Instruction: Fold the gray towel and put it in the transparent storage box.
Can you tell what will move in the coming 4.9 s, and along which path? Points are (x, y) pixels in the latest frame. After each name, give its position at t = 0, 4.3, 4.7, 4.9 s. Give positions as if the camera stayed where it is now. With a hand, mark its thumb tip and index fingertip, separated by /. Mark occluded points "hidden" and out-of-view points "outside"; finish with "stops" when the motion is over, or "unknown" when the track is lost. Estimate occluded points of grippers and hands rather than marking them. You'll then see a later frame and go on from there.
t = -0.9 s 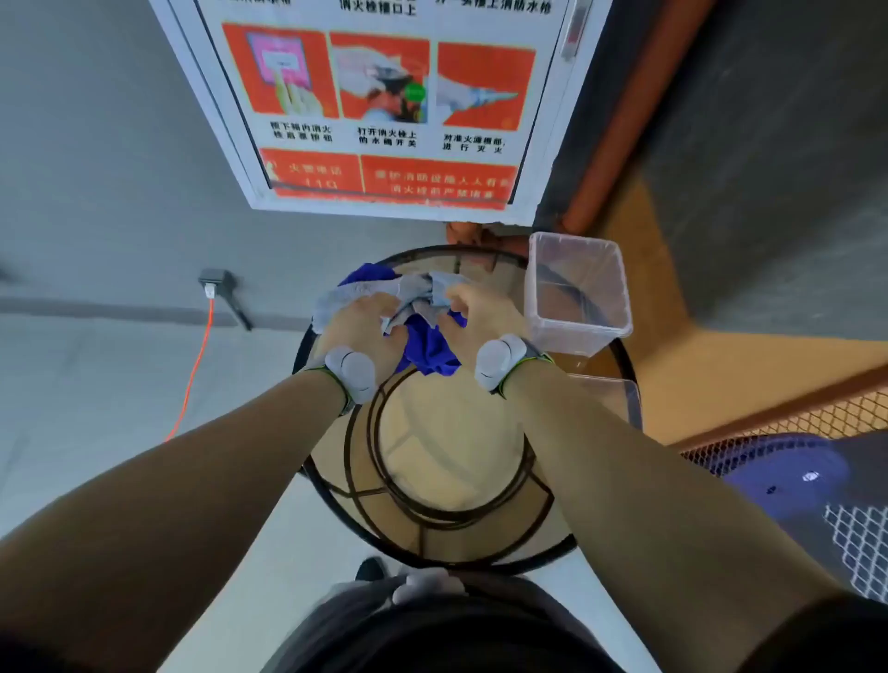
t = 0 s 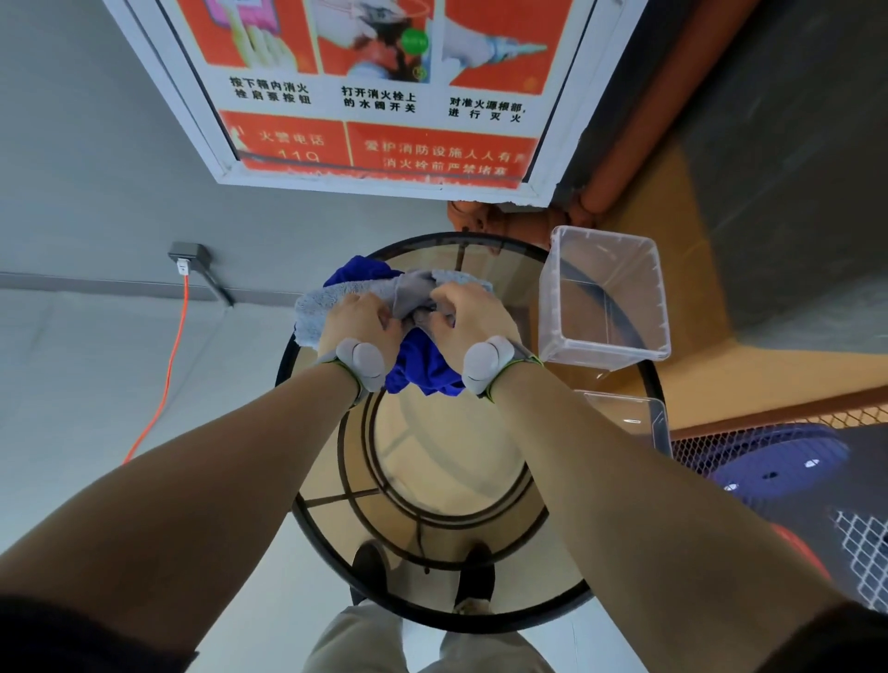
light blue-gray towel: (372, 291) (449, 393) (445, 426) (442, 426)
left hand: (398, 312)/(388, 320) (331, 319)/(332, 328) (353, 405)/(354, 418) (363, 436)/(359, 445)

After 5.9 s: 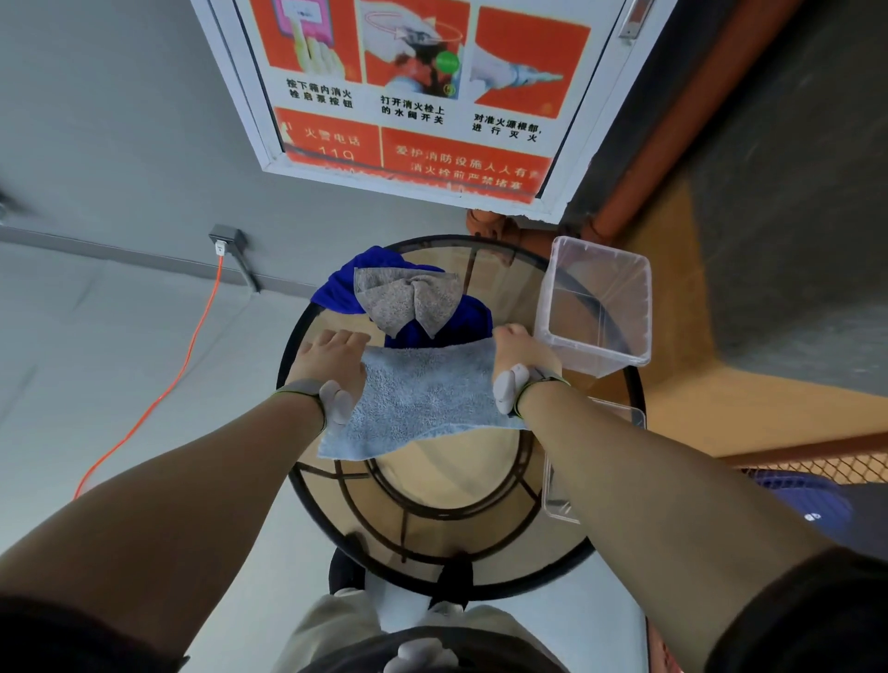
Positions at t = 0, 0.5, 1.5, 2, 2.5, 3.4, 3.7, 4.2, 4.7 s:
light blue-gray towel: (420, 395) (419, 390) (435, 374) (481, 421) (474, 378) (426, 345) (408, 343) (440, 341) (537, 314)
left hand: (360, 359)/(364, 333) (354, 342)/(347, 355) (381, 305)/(375, 322) (475, 320)/(467, 326) (425, 296)/(438, 305) (404, 258)/(396, 275) (393, 261)/(393, 272) (423, 254)/(434, 252) (469, 236)/(467, 242)
right hand: (513, 358)/(502, 338) (502, 358)/(505, 349) (480, 317)/(491, 332) (481, 304)/(461, 329) (511, 359)/(527, 367) (455, 338)/(459, 319) (467, 353)/(487, 308) (471, 367)/(498, 382) (569, 300)/(574, 289)

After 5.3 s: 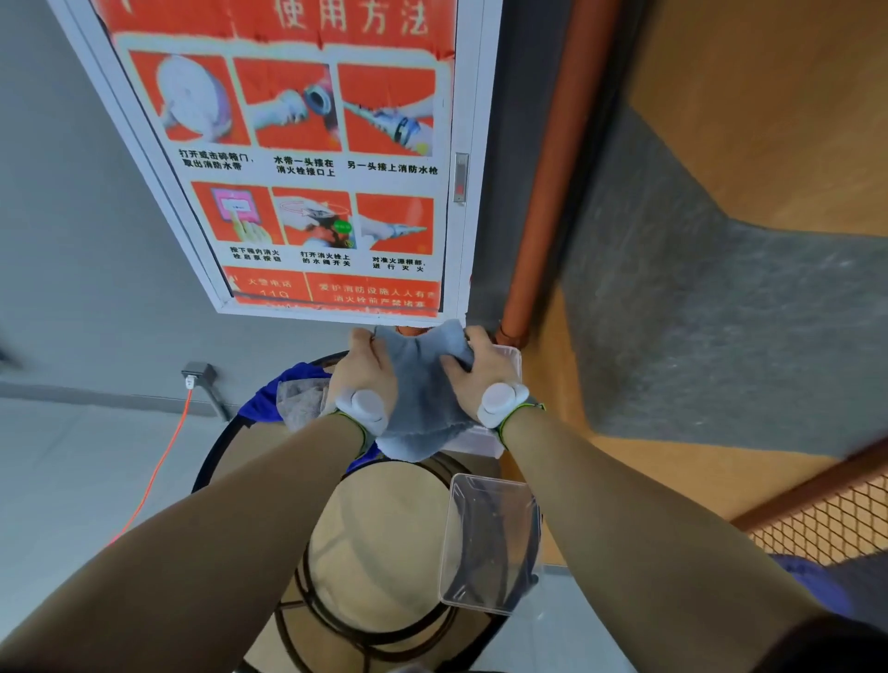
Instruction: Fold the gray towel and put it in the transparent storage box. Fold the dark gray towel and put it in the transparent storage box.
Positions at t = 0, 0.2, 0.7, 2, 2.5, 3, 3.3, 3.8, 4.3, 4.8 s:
light blue-gray towel: (420, 389) (422, 382) (415, 351) hidden hidden (444, 398) stops
dark gray towel: (301, 401) (301, 401) (301, 401) (301, 401) (301, 401) (301, 401) (301, 401) (323, 398) stops
left hand: (373, 338)/(368, 345) (397, 326)/(394, 331) (401, 345)/(412, 343) (411, 375)/(418, 365) (419, 384)/(424, 371) (402, 387)/(411, 373) (361, 367)/(364, 363) (309, 431)/(301, 409) (295, 413)/(302, 419) (257, 393)/(264, 397)
right hand: (449, 352)/(460, 347) (428, 328)/(426, 340) (423, 325)/(421, 352) unknown

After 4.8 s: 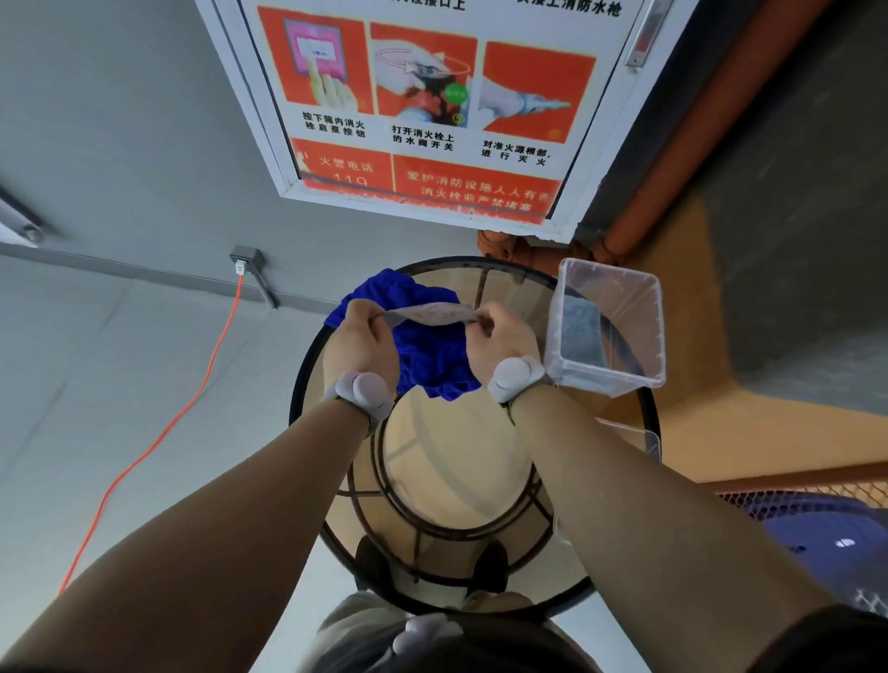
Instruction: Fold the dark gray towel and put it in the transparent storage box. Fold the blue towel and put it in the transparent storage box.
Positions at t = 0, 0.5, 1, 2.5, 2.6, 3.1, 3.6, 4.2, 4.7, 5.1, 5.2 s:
dark gray towel: (430, 315) (456, 438) (449, 463) (451, 455) (451, 443) (477, 392) (529, 381) (633, 330) (582, 312) stops
left hand: (373, 315)/(381, 320) (388, 377)/(390, 375) (388, 409)/(400, 408) (389, 439)/(387, 434) (395, 430)/(388, 424) (453, 362)/(457, 366) (509, 349)/(519, 364) (558, 302)/(553, 306) (539, 286)/(543, 290) (522, 293)/(532, 287) (515, 288)/(524, 280)
right hand: (474, 321)/(469, 322) (503, 378)/(497, 389) (511, 418)/(503, 418) (498, 436)/(505, 438) (499, 421)/(506, 425) (484, 364)/(490, 367) (552, 324)/(534, 351) (637, 308)/(633, 310) (601, 292)/(601, 284) (572, 286)/(572, 289) (562, 279)/(571, 282)

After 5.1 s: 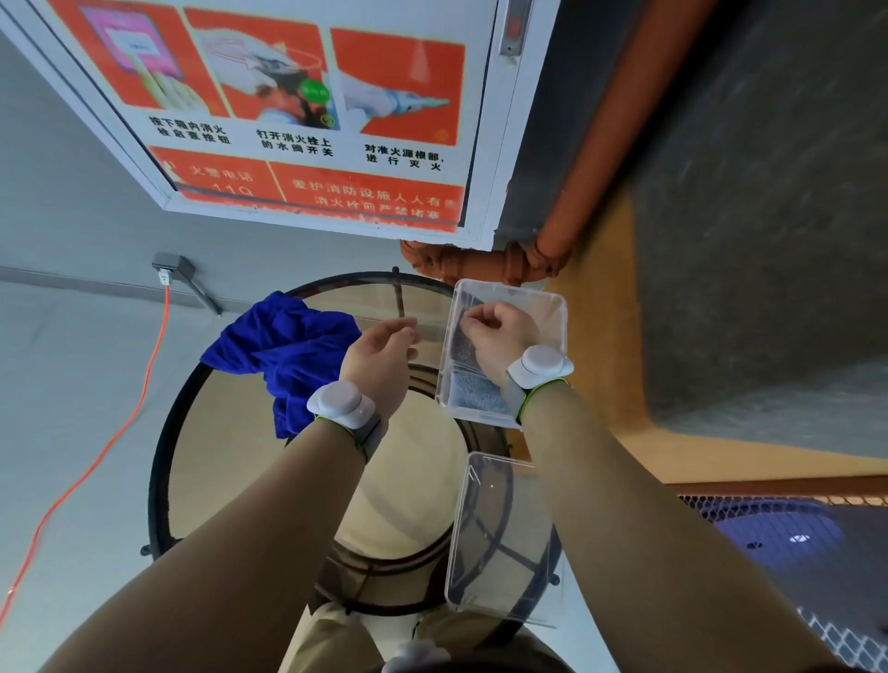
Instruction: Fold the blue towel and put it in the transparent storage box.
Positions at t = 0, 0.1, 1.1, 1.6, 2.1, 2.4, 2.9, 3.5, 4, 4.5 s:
blue towel: (287, 351) (287, 351) (289, 352) (284, 363) (283, 369) (273, 355) (248, 354) (265, 379) (275, 311) (196, 208)
left hand: (401, 331)/(414, 323) (391, 327)/(403, 316) (297, 392)/(296, 383) (275, 345)/(281, 327) (229, 329)/(239, 294) (184, 272)/(215, 272) (167, 221)/(200, 199) (163, 164)/(190, 236) outside unknown
right hand: (465, 318)/(464, 321) (448, 313)/(457, 317) (321, 399)/(322, 369) (253, 408)/(291, 342) (328, 348)/(311, 331) (335, 324)/(327, 298) (291, 225)/(304, 292) (282, 278)/(334, 292) (426, 303)/(426, 272) outside

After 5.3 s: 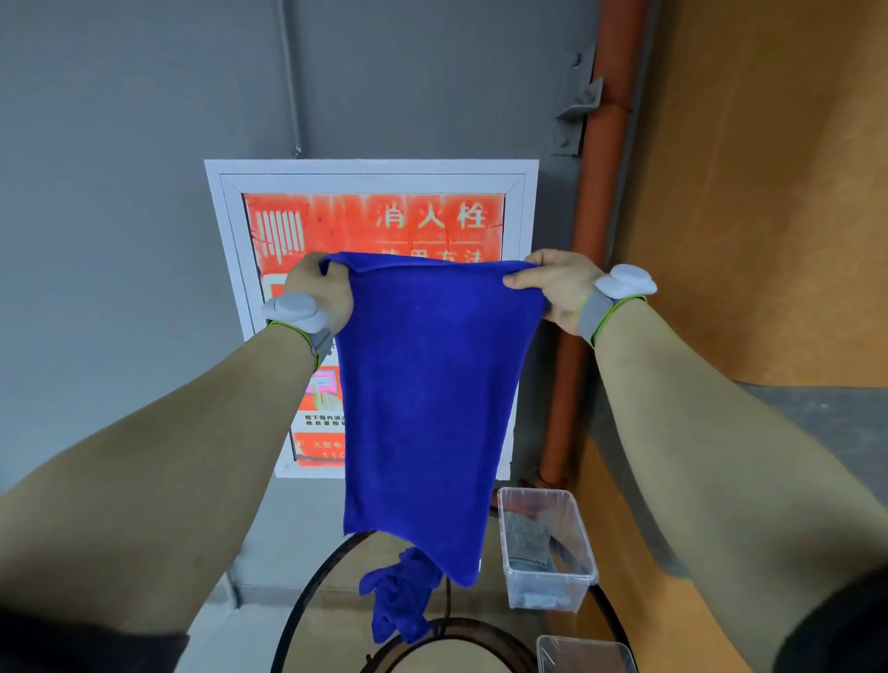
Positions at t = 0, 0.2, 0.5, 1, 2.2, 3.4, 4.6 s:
blue towel: (427, 402) (431, 401) (438, 410) (425, 479) (416, 559) (418, 637) (426, 664)
left hand: (334, 261)/(340, 275) (339, 261)/(337, 273) (336, 266)/(347, 286) (301, 287)/(307, 321) (346, 433)/(353, 433) (333, 652)/outside (472, 582)/(468, 563)
right hand: (504, 288)/(521, 279) (506, 273)/(517, 272) (510, 269)/(507, 279) (507, 315)/(505, 318) (468, 433)/(480, 430) outside outside

